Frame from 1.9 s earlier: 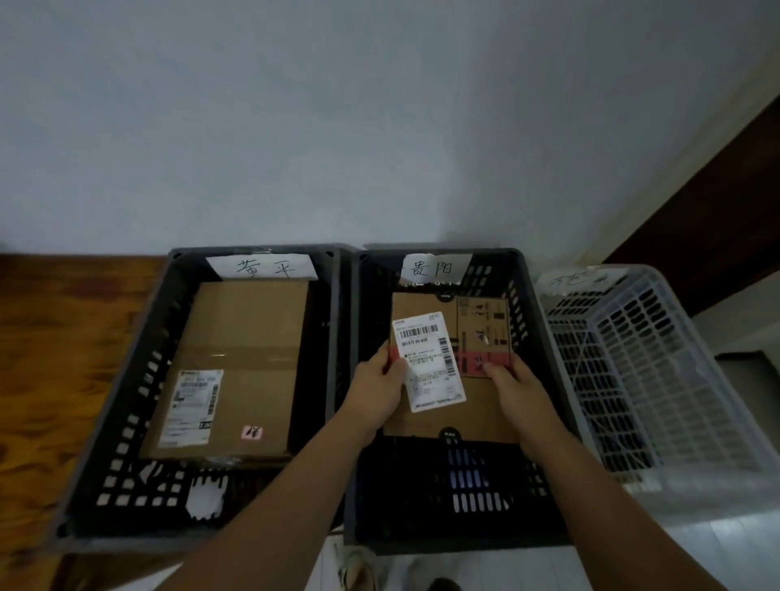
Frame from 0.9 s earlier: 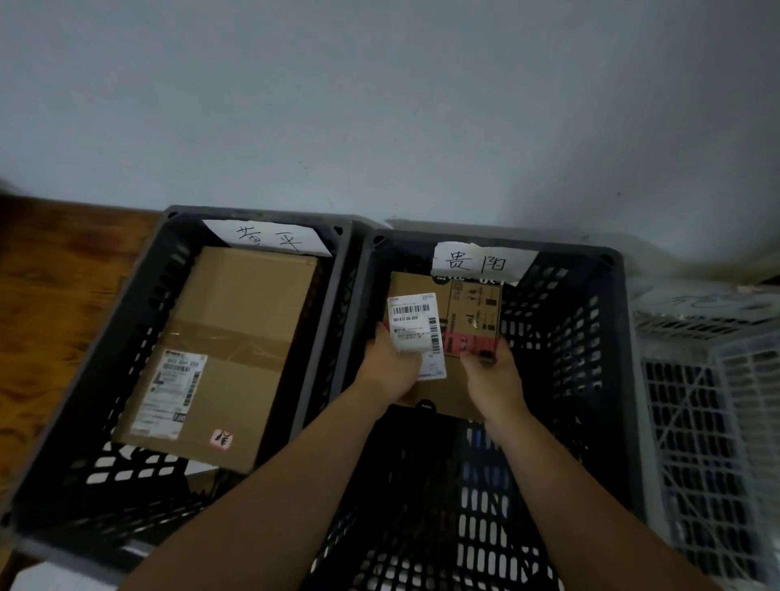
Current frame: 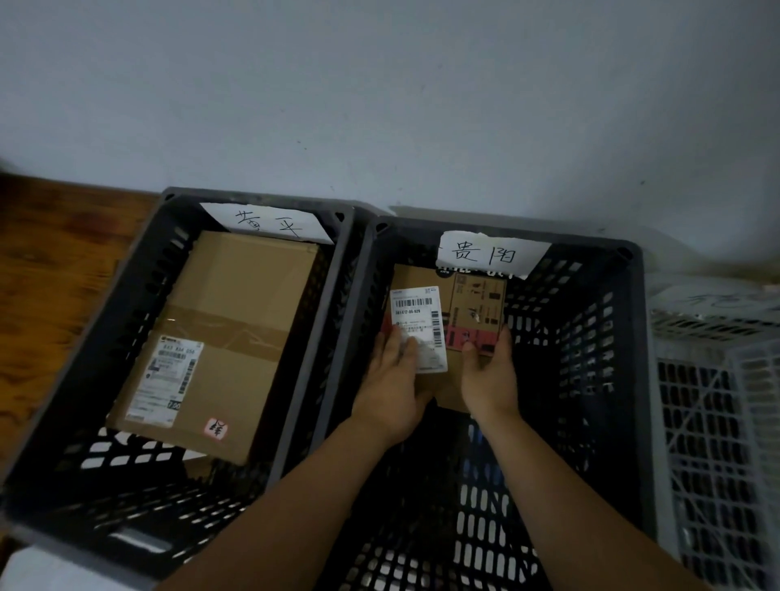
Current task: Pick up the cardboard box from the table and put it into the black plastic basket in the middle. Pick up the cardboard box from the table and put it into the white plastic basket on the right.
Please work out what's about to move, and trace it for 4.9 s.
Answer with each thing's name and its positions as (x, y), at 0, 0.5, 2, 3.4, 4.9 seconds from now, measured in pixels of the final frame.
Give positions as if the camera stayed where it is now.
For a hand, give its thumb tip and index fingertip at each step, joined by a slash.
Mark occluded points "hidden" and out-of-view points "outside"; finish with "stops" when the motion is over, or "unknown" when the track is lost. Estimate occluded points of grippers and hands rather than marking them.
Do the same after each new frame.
right hand: (469, 344)/(505, 321) (479, 331)/(492, 314) unknown

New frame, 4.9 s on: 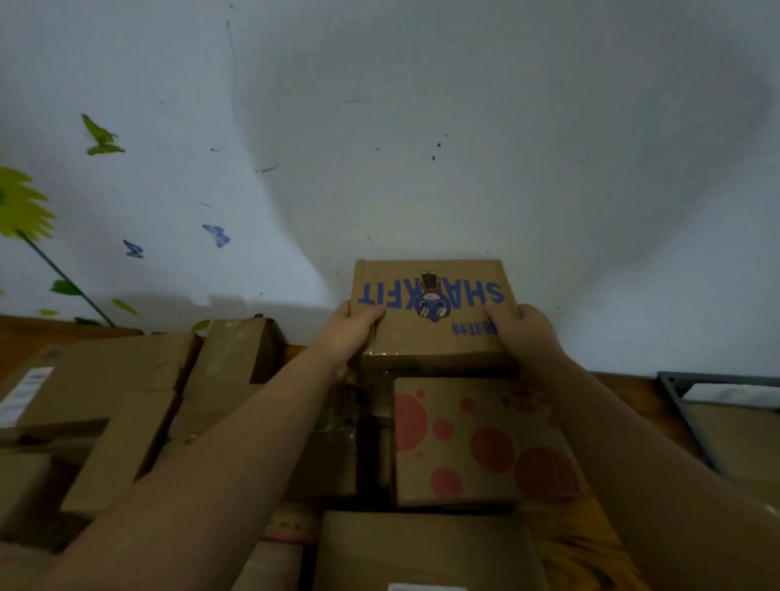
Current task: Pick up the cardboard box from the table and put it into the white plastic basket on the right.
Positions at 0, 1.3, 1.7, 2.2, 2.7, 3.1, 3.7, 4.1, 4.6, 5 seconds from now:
cardboard box with blue SHARKFIT print: (433, 312) (242, 247) (233, 287) (253, 289) (250, 274) (258, 262) (261, 299) (251, 295) (252, 271) (245, 257)
left hand: (384, 306)/(377, 306) (70, 233)/(84, 215) (57, 209)/(89, 197) (11, 185)/(91, 178) (86, 211)/(112, 218) (111, 212)/(110, 197) (65, 189)/(131, 230) (91, 218)/(115, 232) (75, 220)/(96, 218) (4, 190)/(44, 186)
right hand: (490, 300)/(495, 316) (286, 247)/(313, 237) (281, 286)/(305, 252) (304, 160)/(354, 240) (320, 227)/(319, 235) (327, 250)/(333, 244) (314, 214)/(357, 251) (307, 210)/(318, 235) (327, 272)/(353, 250) (351, 196)/(422, 202)

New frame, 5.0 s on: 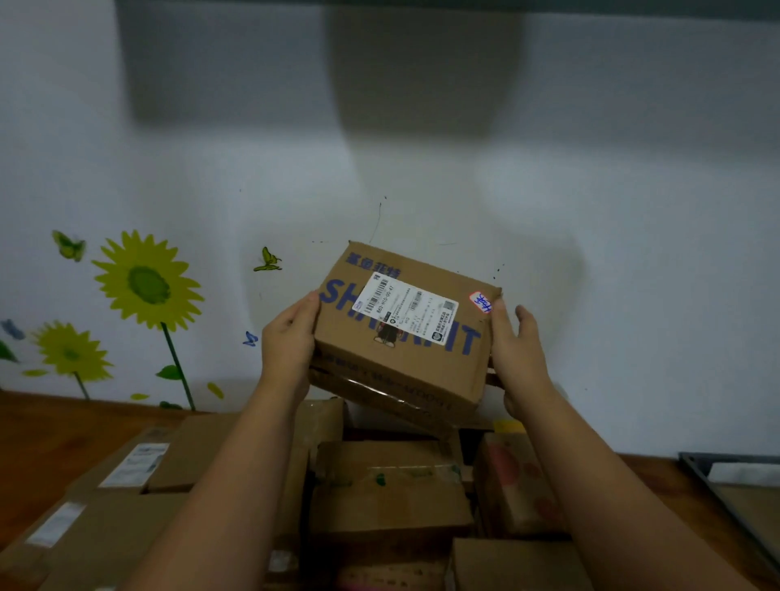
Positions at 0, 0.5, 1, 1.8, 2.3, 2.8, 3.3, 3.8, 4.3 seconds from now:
cardboard box with blue SHARKFIT print: (405, 335) (386, 342) (385, 329) (403, 309) (414, 309) (492, 326) (765, 449) outside hidden
left hand: (311, 291)/(321, 290) (281, 289)/(304, 296) (298, 251)/(318, 254) (316, 295)/(364, 306) (326, 296)/(372, 309) (399, 309)/(428, 319) (610, 394)/(623, 411) outside unknown
right hand: (496, 297)/(518, 303) (463, 320)/(478, 343) (462, 351)/(455, 385) (474, 319)/(446, 324) (496, 319)/(456, 329) (590, 341)/(535, 346) outside unknown

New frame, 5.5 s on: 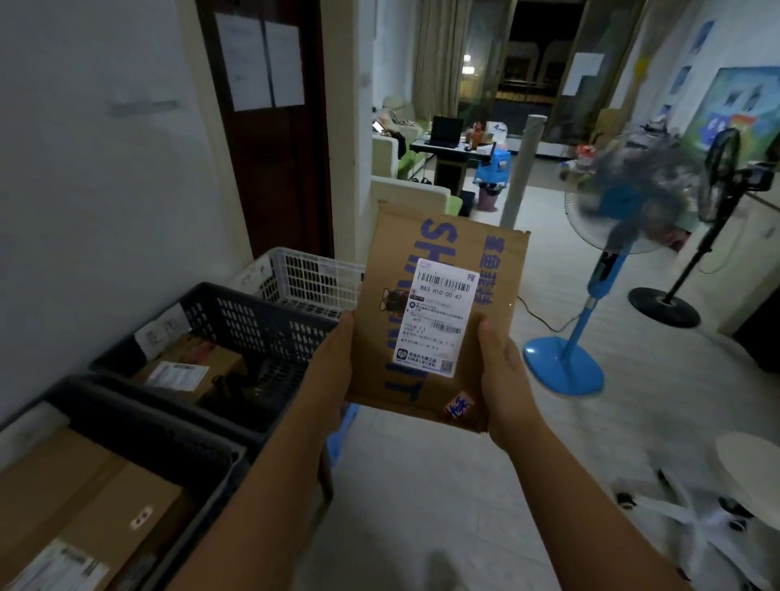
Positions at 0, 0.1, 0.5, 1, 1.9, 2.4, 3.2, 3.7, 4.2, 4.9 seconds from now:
cardboard box with blue SHARKFIT print: (436, 317) (438, 295) (418, 238) (347, 204) (300, 231) (286, 252) (280, 280) stops
left hand: (349, 314)/(370, 319) (357, 294)/(379, 303) (355, 244)/(381, 251) (298, 211)/(319, 218) (270, 230)/(266, 240) (255, 254)/(255, 263) (256, 287)/(243, 284) (260, 296)/(243, 291) (276, 302)/(254, 296) (284, 302)/(264, 299)
right hand: (482, 318)/(477, 324) (477, 293)/(468, 303) (442, 242)/(433, 254) (366, 212)/(363, 222) (310, 244)/(309, 254) (296, 267)/(296, 277) (289, 295)/(288, 303) (288, 304)/(286, 311) (287, 303)/(285, 311) (300, 280)/(299, 277)

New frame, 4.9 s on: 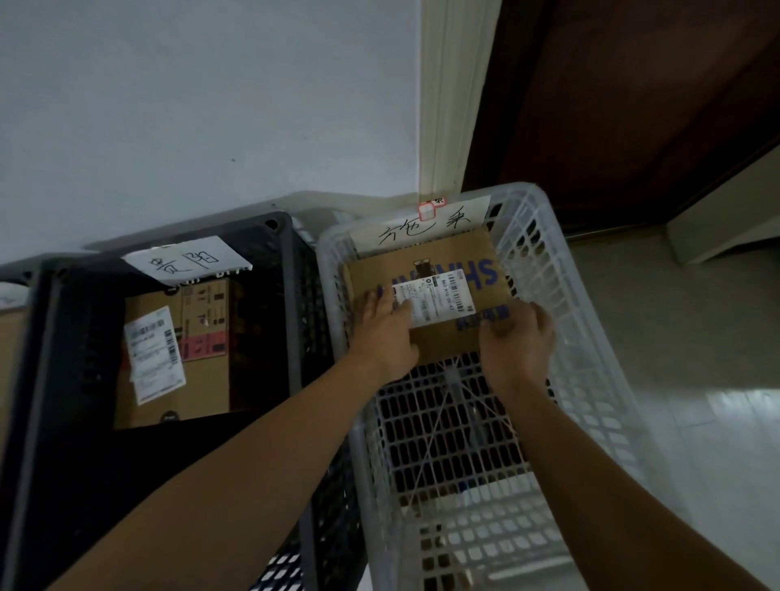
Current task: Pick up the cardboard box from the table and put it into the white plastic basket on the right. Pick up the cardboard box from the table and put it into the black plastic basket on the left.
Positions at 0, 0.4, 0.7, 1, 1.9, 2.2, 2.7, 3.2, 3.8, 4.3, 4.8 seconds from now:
cardboard box with blue SHARKFIT print: (429, 299) (431, 300) (430, 305) (420, 340) hidden hidden hidden hidden hidden hidden hidden
left hand: (416, 343)/(403, 294) (417, 361)/(404, 299) (405, 343)/(396, 289) (334, 317)/(312, 246) unknown
right hand: (491, 324)/(507, 304) (471, 342)/(490, 304) (476, 328)/(495, 284) (362, 286)/(384, 231) unknown

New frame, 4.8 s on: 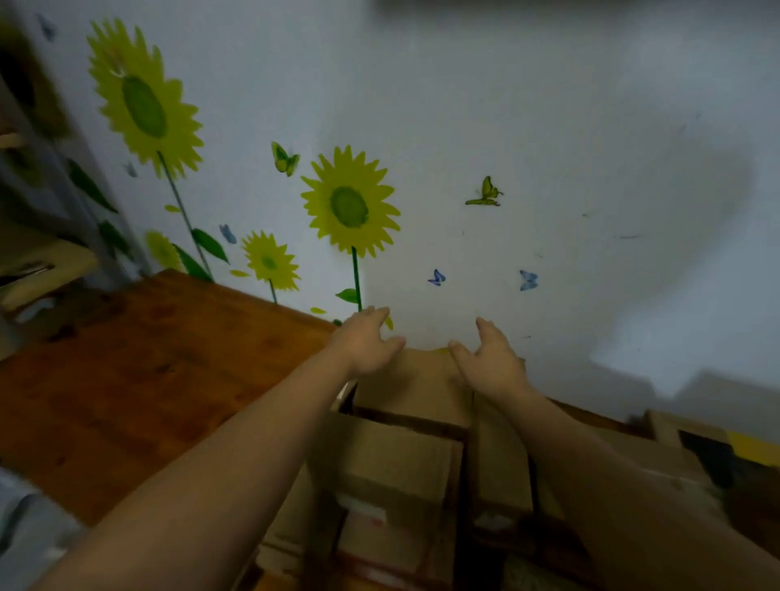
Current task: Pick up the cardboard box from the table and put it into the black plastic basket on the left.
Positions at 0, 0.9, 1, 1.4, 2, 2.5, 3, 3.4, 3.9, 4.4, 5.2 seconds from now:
cardboard box with yellow tape: (414, 389) (414, 385) (414, 387) (416, 376) (402, 311) (387, 332) (507, 342) (566, 348) (553, 346) (545, 345) (544, 324)
left hand: (403, 333)/(383, 303) (386, 357)/(377, 357) (387, 360)/(369, 362) (385, 342)/(377, 355) (364, 268)/(365, 281) (336, 240)/(366, 268) (434, 253)/(462, 280) (478, 267)/(501, 287) (454, 243)/(475, 270) (466, 260)/(499, 289) (464, 268)/(480, 284)
right hand: (450, 338)/(481, 317) (455, 370)/(477, 365) (450, 374)/(469, 377) (446, 362)/(469, 358) (448, 294)/(479, 287) (488, 278)/(502, 311) (635, 328)/(657, 317) (723, 329)/(725, 319) (706, 325)/(679, 333) (705, 319)/(666, 352) (653, 325)/(607, 328)

